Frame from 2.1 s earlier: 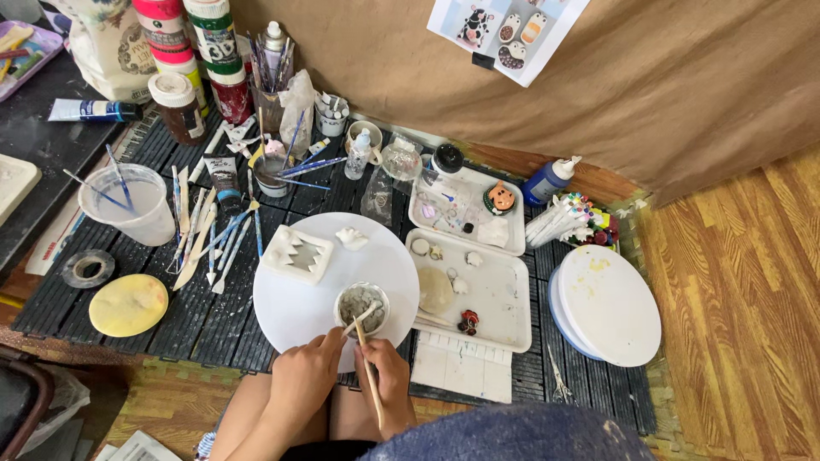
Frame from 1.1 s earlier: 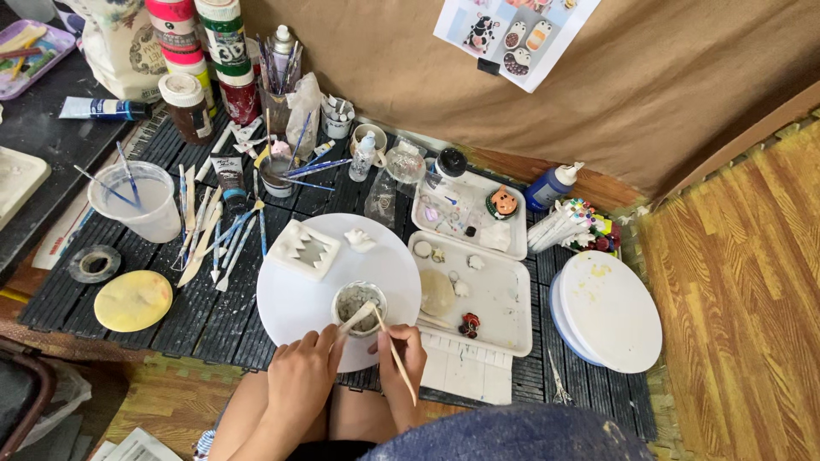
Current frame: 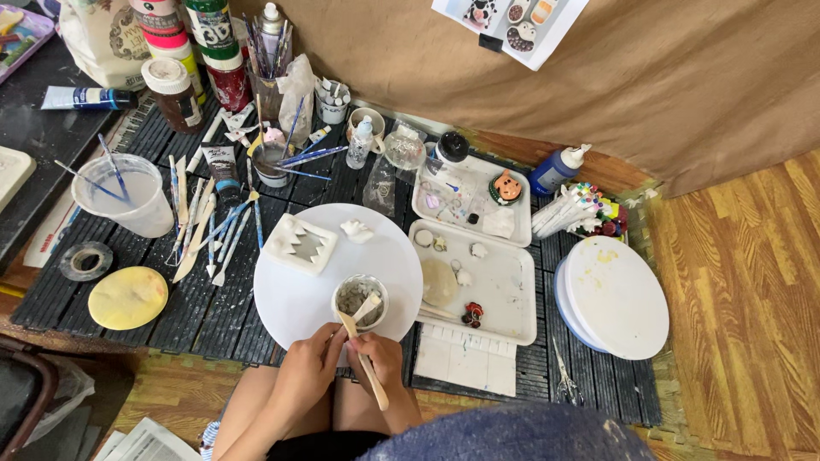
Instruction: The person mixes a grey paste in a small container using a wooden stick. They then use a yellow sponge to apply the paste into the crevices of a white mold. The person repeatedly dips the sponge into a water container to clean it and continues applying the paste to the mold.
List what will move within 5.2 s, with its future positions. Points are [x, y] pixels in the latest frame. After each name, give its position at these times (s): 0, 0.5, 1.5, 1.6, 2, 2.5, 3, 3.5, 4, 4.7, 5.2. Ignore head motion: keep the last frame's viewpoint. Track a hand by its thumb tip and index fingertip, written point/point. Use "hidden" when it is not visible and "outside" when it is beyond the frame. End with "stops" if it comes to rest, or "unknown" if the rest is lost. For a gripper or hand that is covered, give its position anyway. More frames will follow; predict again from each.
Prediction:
cream spatula tool: [359, 314] [360, 313] [363, 313] [363, 308] [365, 310] [367, 311] [364, 306] [363, 308] [367, 306] [358, 294] [373, 288]
wooden sculpting stick: [365, 362] [374, 360] [385, 343] [381, 349] [390, 340] [398, 339] [396, 349] [392, 345] [410, 344] [402, 323] [382, 309]
left hand: [341, 336]/[340, 330] [345, 335]/[344, 329] [349, 333]/[348, 327] [349, 329]/[349, 326] [351, 331]/[351, 327] [353, 328]/[347, 326] [352, 325]/[347, 320] [347, 326]/[345, 322] [350, 326]/[351, 311] [348, 314]/[352, 299] [365, 308]/[361, 297]
right hand: [348, 341]/[356, 344] [357, 344]/[365, 349] [371, 325]/[375, 332] [367, 330]/[372, 335] [374, 322]/[381, 330] [383, 322]/[387, 327] [378, 331]/[383, 337] [381, 323]/[390, 327] [394, 323]/[399, 320] [382, 319]/[386, 308] [377, 338]/[391, 316]

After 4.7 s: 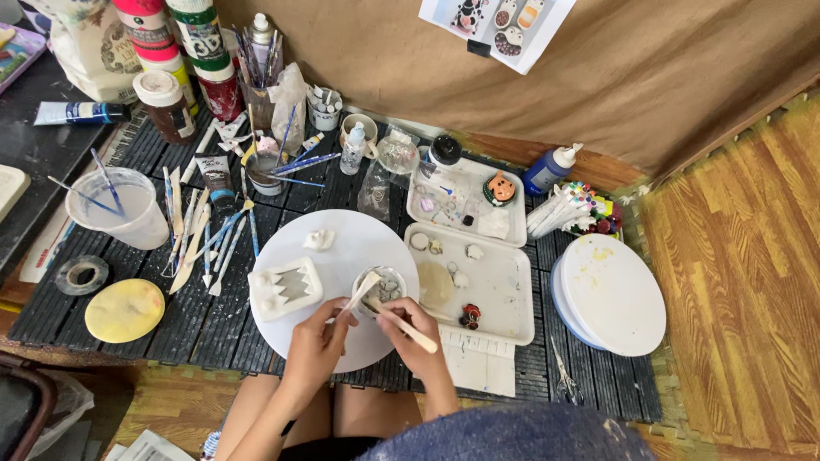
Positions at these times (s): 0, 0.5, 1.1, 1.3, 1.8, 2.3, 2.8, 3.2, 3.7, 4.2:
cream spatula tool: [356, 297] [371, 291] [357, 304] [357, 310] [357, 314] [355, 313] [366, 306] [364, 304] [366, 315] [363, 301]
wooden sculpting stick: [401, 324] [381, 311] [386, 334] [383, 340] [364, 318] [369, 311] [368, 325] [370, 310] [387, 299] [372, 321]
left hand: [347, 317]/[350, 302] [363, 310]/[359, 299] [347, 330]/[346, 310] [346, 339]/[344, 317] [354, 332]/[342, 335] [351, 332]/[338, 336] [345, 334]/[348, 318] [340, 336]/[348, 314] [346, 342]/[349, 330] [349, 323]/[344, 320]
right hand: [381, 321]/[385, 310] [377, 340]/[390, 318] [392, 353]/[393, 329] [375, 353]/[380, 331] [370, 337]/[369, 329] [374, 328]/[374, 321] [375, 340]/[377, 334] [374, 328]/[379, 329] [390, 314]/[393, 310] [379, 336]/[379, 331]

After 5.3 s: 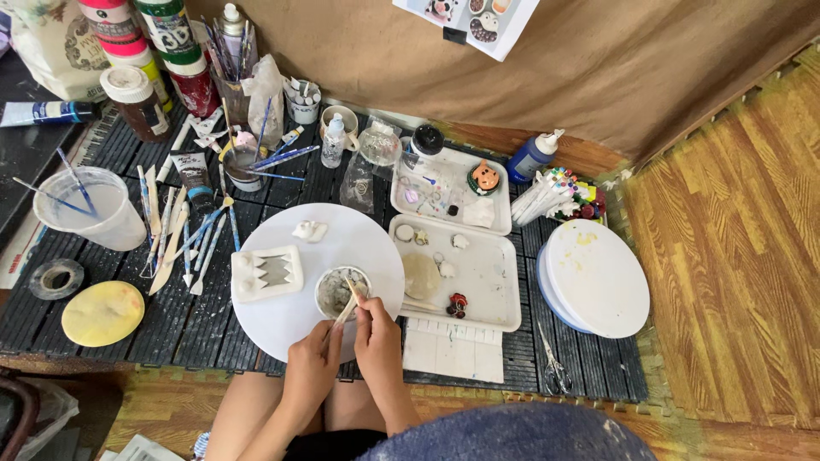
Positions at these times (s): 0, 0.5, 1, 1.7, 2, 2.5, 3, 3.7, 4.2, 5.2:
small white cup of grey paste: [341, 292] [341, 292] [341, 292] [322, 297] [344, 280] [346, 260] stops
cream spatula tool: [348, 307] [322, 300] [299, 316] [253, 354] [253, 354] [292, 325] [319, 304] [264, 275] [257, 281] [256, 284]
wooden sculpting stick: [354, 289] [384, 289] [372, 267] [345, 272] stops
white toothed monster mold: [268, 271] [268, 271] [268, 271] [244, 264] [246, 291] [329, 321] [367, 308] [336, 328] [312, 330] [322, 337]
left hand: [339, 327]/[336, 328] [311, 329]/[313, 320] [296, 352]/[293, 329] [295, 281]/[222, 236] [286, 320]/[248, 266] [334, 358]/[340, 315] [335, 345]/[315, 305] [270, 298]/[258, 281] [271, 311]/[256, 292] [276, 317]/[262, 296]
right hand: [359, 308]/[363, 306] [388, 308]/[390, 294] [400, 295]/[407, 275] [318, 316]/[358, 269] [335, 301]/[380, 257] [358, 310]/[359, 290] [393, 303]/[399, 288] [364, 323]/[364, 312] [340, 330]/[354, 315] [359, 381]/[357, 348]

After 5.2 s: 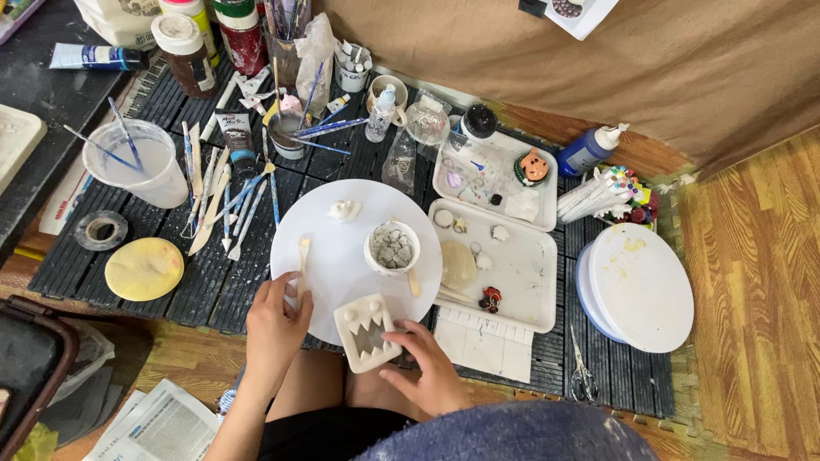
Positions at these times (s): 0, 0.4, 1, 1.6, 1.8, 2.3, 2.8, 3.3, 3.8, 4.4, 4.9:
small white cup of grey paste: [392, 248] [392, 248] [392, 248] [392, 248] [392, 248] [392, 248] [396, 254] [383, 302] [375, 305] stops
cream spatula tool: [302, 269] [305, 269] [306, 231] stops
white toothed monster mold: [366, 333] [361, 324] [368, 328] [378, 325] [376, 322] [369, 325] [349, 319] [316, 272] stops
left hand: [308, 296]/[296, 274] [309, 297]/[297, 276] [337, 329]/[334, 308] [346, 313]/[341, 305] [334, 320]/[332, 311] [355, 356]/[343, 293] [334, 356]/[322, 282] [338, 335]/[323, 259] [360, 291]/[366, 269] [351, 289]/[352, 263] [350, 289]/[352, 259]
right hand: [386, 371]/[387, 338] [378, 352]/[388, 337] [390, 349]/[400, 315] [397, 343]/[403, 317] [403, 316]/[404, 304] [375, 304]/[381, 292] [371, 274]/[417, 225] [366, 330]/[403, 267] [393, 282]/[397, 261] [386, 286]/[391, 271] [380, 280]/[384, 282]

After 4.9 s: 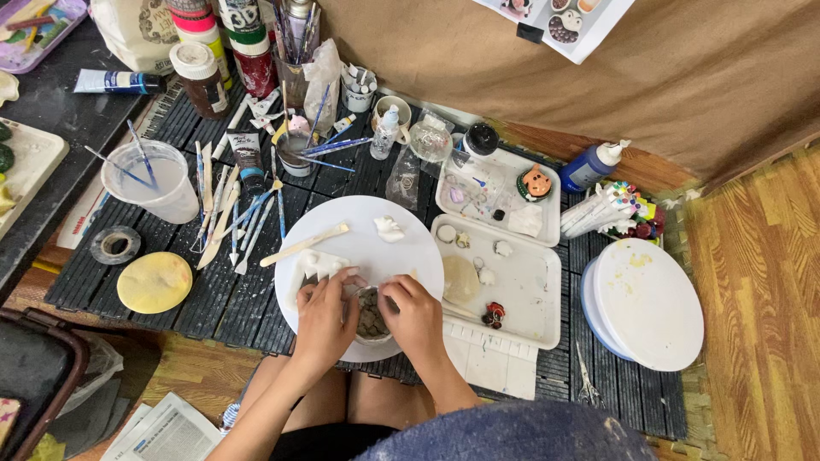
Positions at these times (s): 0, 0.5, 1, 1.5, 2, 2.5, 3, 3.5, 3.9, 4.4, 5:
small white cup of grey paste: [370, 316] [364, 323] [364, 324] [355, 322] [358, 324] [368, 324] [368, 323] [368, 324] [368, 323] [371, 322] [362, 330]
left hand: [352, 302]/[353, 272] [356, 292]/[347, 280] [359, 298]/[353, 291] [367, 347]/[351, 296] [374, 351]/[345, 291] [390, 341]/[354, 294] [393, 338]/[353, 295] [392, 339]/[353, 296] [392, 339]/[353, 296] [393, 339]/[350, 295] [383, 352]/[346, 306]
right hand: [381, 293]/[385, 295] [372, 300]/[380, 299] [372, 298]/[377, 294] [367, 294]/[370, 290] [368, 299]/[370, 294] [372, 296]/[375, 287] [374, 297]/[372, 289] [371, 298]/[375, 287] [370, 295]/[378, 291] [382, 278]/[380, 278] [402, 307]/[408, 293]

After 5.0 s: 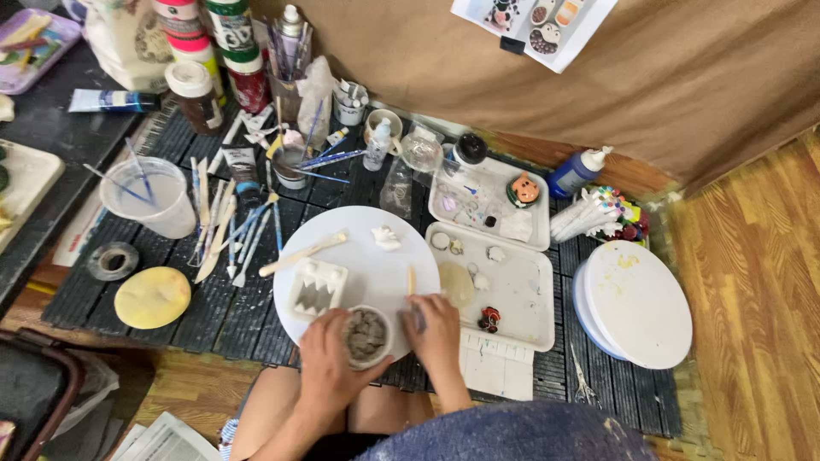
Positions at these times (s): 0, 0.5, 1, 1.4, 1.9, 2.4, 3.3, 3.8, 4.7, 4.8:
small white cup of grey paste: [365, 336] [326, 367] stops
wooden sculpting stick: [413, 284] [387, 290] stops
round yellow sponge: [152, 297] [152, 297] [163, 302] [229, 303] [281, 298] [297, 304] [338, 300] [350, 304] [336, 307] [333, 306]
left hand: [386, 358]/[349, 312] [388, 377]/[370, 324] [173, 317]/[97, 315] [222, 337]/[220, 324] [233, 342]/[227, 328] [296, 342]/[297, 334] [317, 330]/[313, 328] [333, 330]/[329, 322] [315, 327]/[313, 320] [311, 327]/[310, 320]
right hand: [403, 314]/[409, 300] [419, 289]/[422, 276] [413, 302]/[397, 292] [318, 336]/[309, 307] [304, 315]/[316, 273] [308, 324]/[318, 285] [343, 325]/[345, 297] [347, 330]/[357, 291] [354, 304]/[355, 296] [351, 304]/[353, 296]

